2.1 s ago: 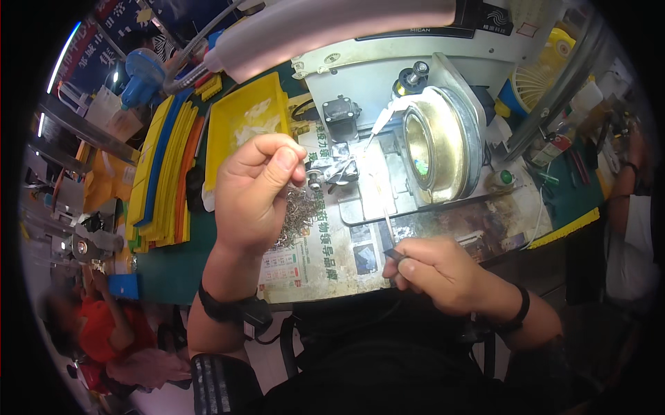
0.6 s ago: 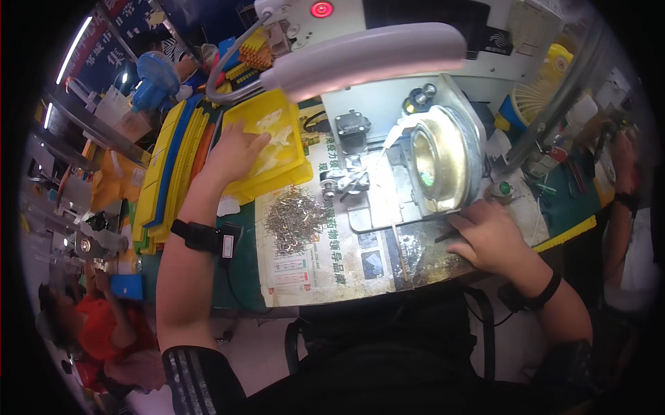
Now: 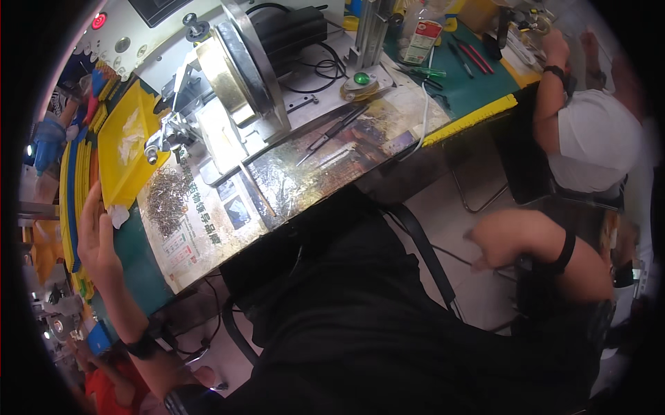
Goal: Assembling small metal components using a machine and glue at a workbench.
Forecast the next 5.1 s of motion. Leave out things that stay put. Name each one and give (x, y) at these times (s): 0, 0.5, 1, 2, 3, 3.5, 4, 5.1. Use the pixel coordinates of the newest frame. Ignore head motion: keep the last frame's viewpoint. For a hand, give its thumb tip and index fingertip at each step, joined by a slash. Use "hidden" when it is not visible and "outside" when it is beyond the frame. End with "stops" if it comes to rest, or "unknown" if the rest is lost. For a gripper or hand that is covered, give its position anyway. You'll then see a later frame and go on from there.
black cable: (457, 257) (464, 311) hidden hidden hidden (451, 279) (451, 279) (394, 179)
left hand: (102, 212)/(95, 185) (127, 256)/(120, 231) (141, 268)/(135, 245) (543, 254)/(533, 203) (515, 232)/(482, 191) (193, 327)/(196, 284) (110, 337)/(100, 321) (229, 312)/(226, 295)
right hand: (477, 272)/(475, 239) (456, 305)/(459, 297) (516, 256)/(509, 247) (588, 55)/(572, 44) (559, 45)/(552, 45) (470, 226)/(467, 211) (431, 229)/(412, 201) (392, 181)/(406, 168)

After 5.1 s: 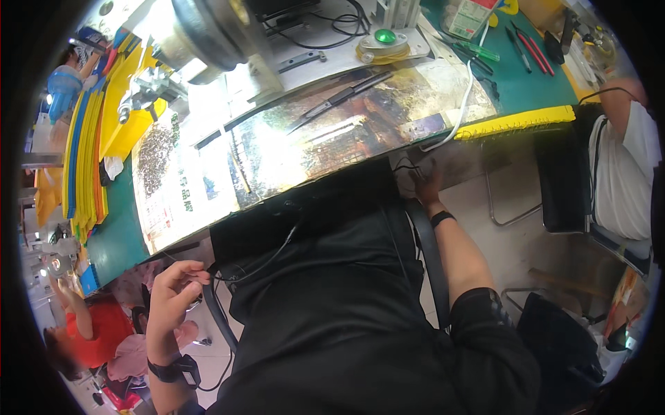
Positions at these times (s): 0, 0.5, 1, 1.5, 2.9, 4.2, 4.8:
black cable: (414, 169) (444, 172) (489, 233) (464, 264) (426, 243) (414, 220) (414, 220)
left hand: (199, 287)/(200, 268) (217, 294)/(216, 272) (261, 336)/(268, 304) (249, 319)/(255, 289) (250, 315)/(255, 284) (214, 306)/(212, 276) (177, 292)/(175, 280)
right hand: (412, 171)/(429, 159) (449, 180)/(445, 188) (507, 264)/(480, 282) (416, 314)/(414, 282) (435, 303)/(449, 295) (484, 222)/(487, 199) (431, 244)/(414, 211)

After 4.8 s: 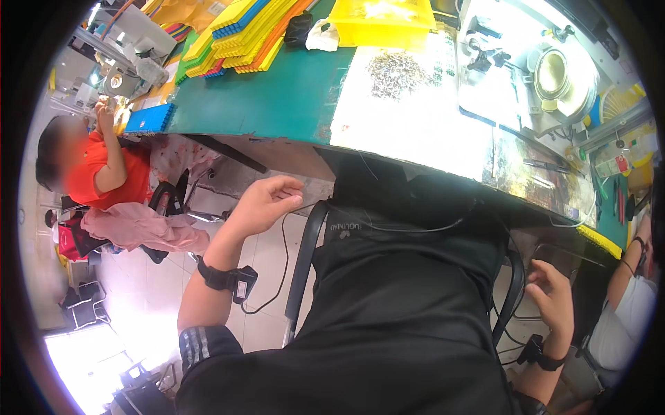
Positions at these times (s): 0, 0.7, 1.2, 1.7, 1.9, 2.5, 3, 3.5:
translucent glue bottle with green tip: hidden (649, 147) (649, 147) (649, 147) (649, 147) (649, 147) (645, 148) (635, 181)
small metal hook with thin line: hidden hidden hidden (471, 68) (478, 67) (488, 108) (482, 111) (510, 121)
left hand: (294, 199)/(299, 186) (427, 77)/(433, 70) (453, 77)/(454, 71) (459, 83)/(446, 84) (468, 77)/(451, 75) (479, 108)/(480, 103) (481, 111)/(480, 107) (504, 116)/(500, 110)
right hand: (532, 289)/(534, 262) (550, 143)/(546, 137) (508, 171)/(522, 144) (502, 58)/(494, 63) (506, 63)/(499, 65) (501, 110)/(492, 112) (645, 147)/(649, 159) (634, 207)/(634, 180)

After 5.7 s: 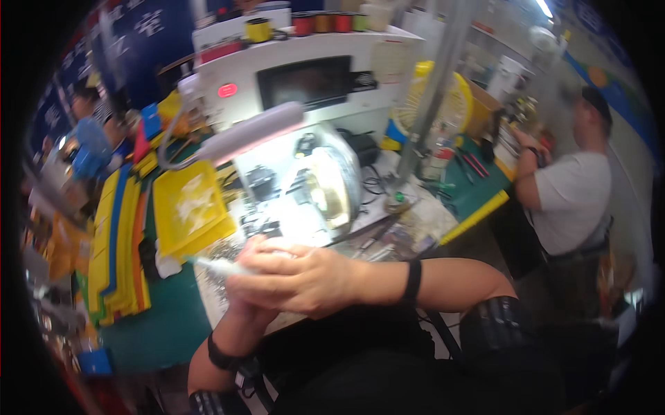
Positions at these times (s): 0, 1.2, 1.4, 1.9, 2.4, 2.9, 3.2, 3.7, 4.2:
translucent glue bottle with green tip: (237, 273) (235, 281) (242, 270) (242, 253) (244, 251) (246, 251) (246, 250) (250, 251) (273, 294)
green lighter: hidden hidden (360, 261) (191, 212) (188, 213) (189, 214) (192, 215) (253, 251) (458, 184)
left hand: (278, 261)/(283, 248) (239, 246)/(248, 244) (245, 238)/(251, 236) (249, 238)/(252, 237) (249, 235)/(252, 237) (247, 230)/(252, 230) (248, 229)/(253, 233) (245, 235)/(251, 233) (245, 251)/(247, 250)
right hand: (290, 300)/(257, 292) (436, 193)/(433, 187) (385, 246)/(379, 234) (210, 221)/(215, 194) (211, 217)/(217, 191) (213, 218)/(221, 191) (216, 219)/(223, 191) (304, 260)/(288, 224) (450, 190)/(453, 179)

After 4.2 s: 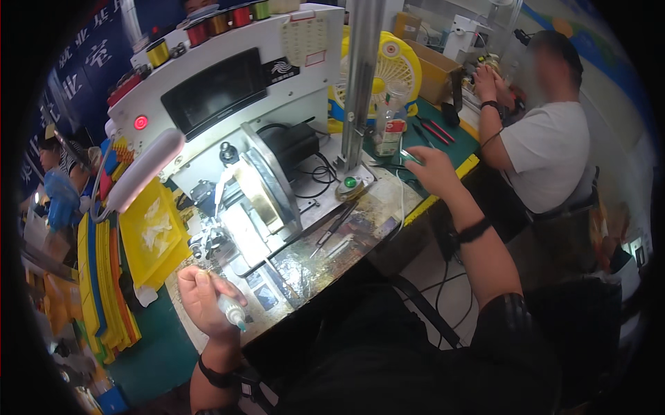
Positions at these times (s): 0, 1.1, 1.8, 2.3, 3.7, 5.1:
translucent glue bottle with green tip: (232, 310) (318, 240) (268, 229) (264, 226) (427, 56) hidden
slim utility knife: (332, 229) (332, 229) (332, 229) (332, 229) (332, 229) (276, 251)
small metal hook with thin line: hidden (246, 278) (255, 275) (256, 274) (248, 278) (259, 275)
left hand: (197, 273)/(200, 271) (243, 277)/(237, 274) (253, 277)/(246, 276) (253, 276)/(246, 274) (243, 277)/(240, 278) (257, 274)/(249, 273)
right hand: (408, 164)/(410, 152) (331, 257)/(322, 229) (269, 238)/(268, 207) (264, 235)/(265, 207) (418, 51)/(421, 53) (309, 239)/(300, 230)

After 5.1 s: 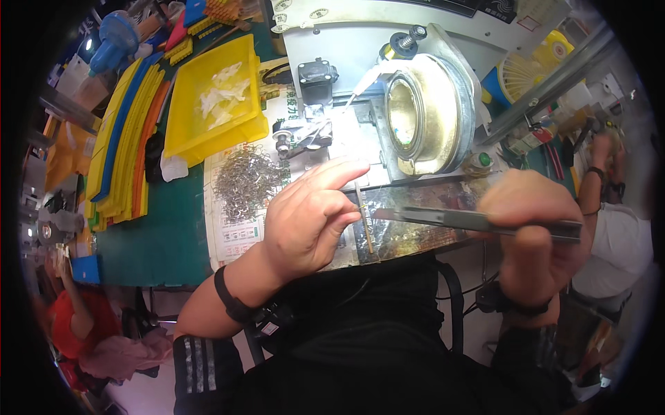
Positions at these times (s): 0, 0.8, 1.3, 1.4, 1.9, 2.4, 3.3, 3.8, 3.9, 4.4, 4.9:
slim utility knife: (473, 221) (467, 197) (441, 198) stops
small metal hook with thin line: (362, 212) (362, 222) (344, 218) (344, 223) (326, 236) (325, 248) (455, 223) hidden hidden hidden hidden
left hand: (358, 210)/(349, 203) (363, 227)/(354, 216) (344, 214)/(334, 213) (343, 223)/(329, 216) (325, 241)/(304, 231) (317, 248)/(301, 239) (441, 220)/(420, 212) (398, 226)/(409, 197) (396, 219)/(404, 195) (333, 230)/(335, 218) (247, 245)/(248, 242)
right hand: (527, 234)/(503, 208) (507, 194)/(491, 186) (554, 157)/(545, 146) (530, 144)/(518, 142) (518, 128)/(509, 128) (516, 133)/(512, 132) (472, 234)/(496, 228) unknown

